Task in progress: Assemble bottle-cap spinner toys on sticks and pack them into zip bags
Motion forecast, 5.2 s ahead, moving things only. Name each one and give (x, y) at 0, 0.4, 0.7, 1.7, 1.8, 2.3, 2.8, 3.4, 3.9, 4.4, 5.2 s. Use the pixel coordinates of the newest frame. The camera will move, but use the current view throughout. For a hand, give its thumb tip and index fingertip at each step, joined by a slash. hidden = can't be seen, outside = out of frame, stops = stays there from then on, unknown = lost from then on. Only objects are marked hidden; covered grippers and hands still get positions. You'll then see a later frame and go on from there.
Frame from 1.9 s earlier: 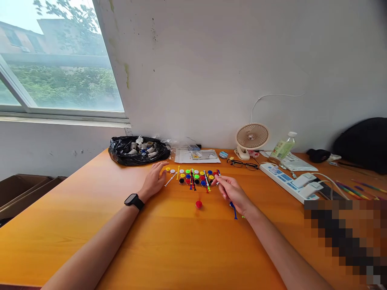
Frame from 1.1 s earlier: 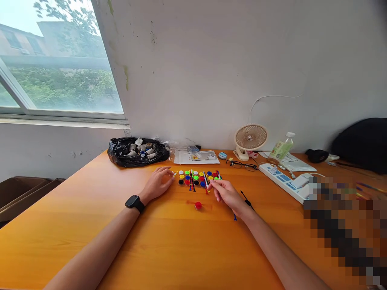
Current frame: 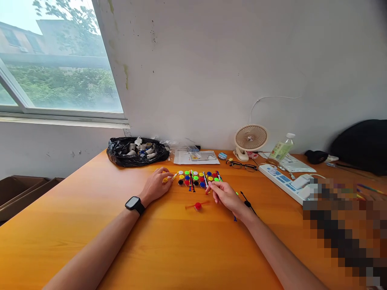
white arrow stick: (175, 176) (175, 175) (175, 175) (203, 189) (201, 187) (206, 194) (209, 222) (200, 205) (200, 193) (201, 199) (199, 201)
white spinner cap: hidden hidden hidden hidden hidden (190, 200) (195, 203) (201, 207) (199, 205) stops
left hand: (172, 178)/(174, 177) (173, 178)/(175, 178) (173, 177)/(175, 177) (195, 198)/(204, 191) (192, 193)/(200, 187) (197, 211)/(189, 209) (194, 195)/(193, 202) (200, 203)/(201, 196) (194, 197)/(198, 196) (198, 202)/(202, 204) (191, 205)/(199, 206)
right hand: (208, 181)/(206, 193) (208, 182)/(206, 193) (208, 181)/(206, 194) (203, 190)/(201, 190) (206, 186)/(205, 186) (215, 183)/(212, 180) (206, 206)/(200, 202) (202, 189)/(203, 190) (200, 206)/(202, 207) (201, 197)/(205, 200) (200, 200)/(202, 201)

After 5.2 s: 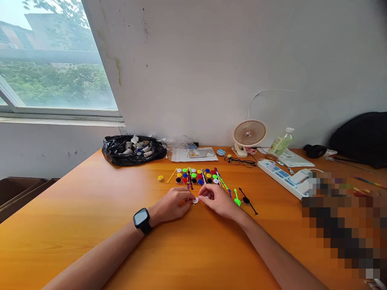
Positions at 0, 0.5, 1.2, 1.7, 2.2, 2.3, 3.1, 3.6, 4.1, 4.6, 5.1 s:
red spinner toy: hidden hidden hidden (222, 204) (228, 207) (227, 200) (243, 189) (248, 194) stops
yellow arrow stick: (171, 175) (171, 175) (171, 175) (171, 175) (172, 174) (172, 174) (166, 171) (196, 156) (203, 143) (189, 155) (183, 165)
yellow spinner cap: (160, 178) (160, 178) (160, 178) (160, 178) (161, 177) (161, 178) (158, 176) (164, 171) (171, 163) (180, 153) (189, 163)
blue spinner toy: (230, 194) (230, 194) (230, 194) (230, 194) (229, 201) (232, 201) (237, 193) (242, 185) stops
green spinner toy: (237, 201) (237, 201) (237, 201) (236, 201) (236, 201) (236, 201) hidden hidden (250, 188) stops
left hand: (189, 203)/(197, 203) (189, 202)/(197, 204) (193, 207)/(197, 206) (169, 173)/(170, 170) (170, 177)/(169, 177) (169, 177)/(168, 178) (162, 176)/(165, 173) (193, 156)/(195, 153) (185, 141)/(187, 142) (188, 159)/(188, 156) (181, 185)/(200, 165)
right hand: (198, 198)/(199, 199) (199, 199)/(200, 203) (200, 194)/(200, 196) (210, 174)/(205, 184) (223, 205)/(223, 200) (226, 202)/(223, 190) (246, 195)/(240, 185) (204, 154)/(200, 149) (211, 139)/(209, 143) (200, 155)/(202, 156) (199, 165)/(198, 163)

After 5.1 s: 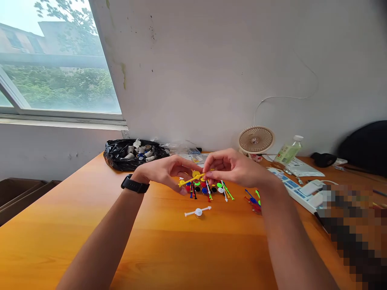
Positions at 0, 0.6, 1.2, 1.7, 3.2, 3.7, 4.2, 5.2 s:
white arrow stick: (198, 211) (198, 211) (198, 211) (198, 211) (199, 212) hidden hidden (241, 213)
white spinner cap: (198, 212) (198, 212) (198, 212) (198, 212) (198, 212) hidden hidden (241, 213)
yellow arrow stick: (192, 180) (198, 176) (199, 175) (199, 177) (181, 161) (192, 169) (203, 193) (204, 214)
yellow spinner cap: (196, 174) (194, 174) (196, 175) (198, 177) (181, 160) (192, 167) (202, 191) (206, 216)
left hand: (187, 198)/(206, 176) (197, 183)/(202, 177) (200, 182)/(202, 181) (199, 183)/(200, 177) (181, 162)/(182, 158) (190, 169)/(193, 165) (200, 193)/(198, 194) (169, 162)/(170, 153)
right hand: (207, 177)/(205, 175) (203, 176)/(201, 176) (205, 177)/(203, 178) (204, 178)/(205, 180) (193, 191)/(196, 195) (234, 212)/(227, 211) (215, 201)/(212, 187) (202, 221)/(203, 218)

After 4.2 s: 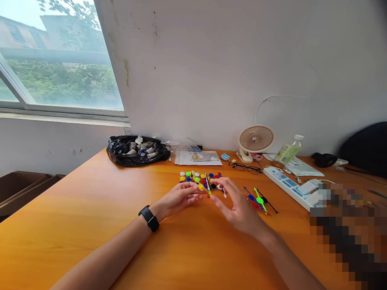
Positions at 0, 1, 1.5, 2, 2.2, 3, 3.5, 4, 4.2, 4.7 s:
yellow arrow stick: (202, 188) (203, 208) stops
yellow spinner cap: (201, 187) (204, 211) stops
clear zip bag: (183, 147) (180, 147) (177, 139) (192, 151) (194, 149) (200, 146) (198, 148) (199, 153) (198, 156) (199, 159)
left hand: (200, 188)/(197, 189) (170, 158)/(171, 150) (170, 128)/(168, 128) (177, 150)/(171, 152) (179, 141)/(175, 137) (182, 143)/(182, 140) (187, 153)/(186, 146) (195, 155)/(197, 139) (196, 155)/(198, 137) (192, 170)/(207, 150)
right hand: (214, 196)/(211, 183) (200, 215)/(201, 213) (199, 214)/(202, 210) (212, 171)/(213, 156) (211, 154)/(211, 155) (212, 153)/(212, 155) (213, 155)/(213, 148) (207, 154)/(207, 134) (208, 160)/(202, 140) (207, 167)/(215, 163)

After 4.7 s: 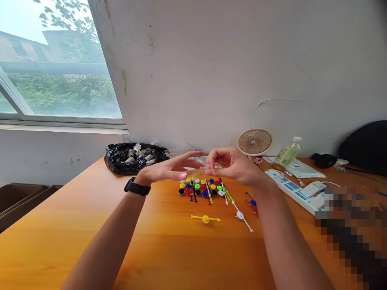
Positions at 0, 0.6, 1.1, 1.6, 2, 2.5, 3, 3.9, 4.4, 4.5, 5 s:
white arrow stick: (240, 215) (240, 215) (240, 215) (240, 215) (240, 215) (238, 213) (219, 155) (217, 167) (200, 161) (201, 161) (199, 165)
white spinner cap: (240, 215) (240, 215) (240, 215) (240, 215) (240, 215) (238, 213) (219, 155) (217, 166) (199, 159) (202, 160) (199, 164)
clear zip bag: (197, 168) (199, 172) (198, 177) (194, 180) (192, 176) (194, 168) (194, 167) (197, 172) (194, 165) stops
left hand: (191, 178)/(206, 156) (195, 177)/(207, 165) (199, 182)/(211, 165) (192, 195)/(205, 172) (178, 193)/(184, 174) (178, 191)/(184, 172) (184, 187)/(189, 178) (182, 193)/(190, 170) (187, 181)/(195, 169) (186, 180)/(194, 169) (186, 178)/(195, 168)
right hand: (207, 174)/(214, 170) (208, 174)/(205, 176) (208, 190)/(192, 183) (219, 196)/(207, 191) (234, 197)/(234, 193) (233, 207)/(233, 202) (231, 151)/(233, 150) (223, 158)/(225, 159) (212, 160)/(210, 161) (213, 159)/(212, 161) (211, 161)/(208, 160)

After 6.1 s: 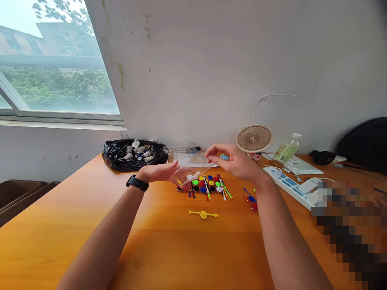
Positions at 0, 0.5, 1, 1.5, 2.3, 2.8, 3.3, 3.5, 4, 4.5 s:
white arrow stick: (190, 178) (196, 184) (204, 176) hidden hidden hidden hidden hidden hidden hidden
white spinner cap: (190, 177) (196, 184) (204, 175) hidden hidden hidden hidden hidden hidden hidden
yellow arrow stick: (203, 214) (203, 214) (203, 214) (203, 214) (203, 214) (203, 214) (203, 214) (203, 214) (204, 214) (208, 155)
yellow spinner cap: (203, 215) (203, 215) (203, 215) (203, 215) (203, 215) (203, 215) (203, 215) (203, 215) (204, 215) (207, 155)
clear zip bag: (191, 170) (192, 179) (197, 166) (207, 146) (207, 153) (194, 162) (189, 173) (189, 166) (184, 159) (184, 158)
left hand: (179, 162)/(196, 179) (193, 175)/(209, 173) (181, 169)/(178, 170) (193, 168)/(188, 168) (193, 158)/(193, 151) (179, 152)/(192, 155) (192, 189)/(207, 169) (184, 183)/(195, 164) (175, 177)/(184, 160) (172, 177)/(186, 157)
right hand: (208, 157)/(206, 160) (207, 175)/(205, 176) (217, 164)/(215, 167) (221, 146)/(217, 149) (215, 176)/(200, 157) (206, 170)/(195, 169) (203, 176)/(198, 176) (206, 173)/(205, 175) (200, 221)/(192, 214) (220, 150)/(219, 146)

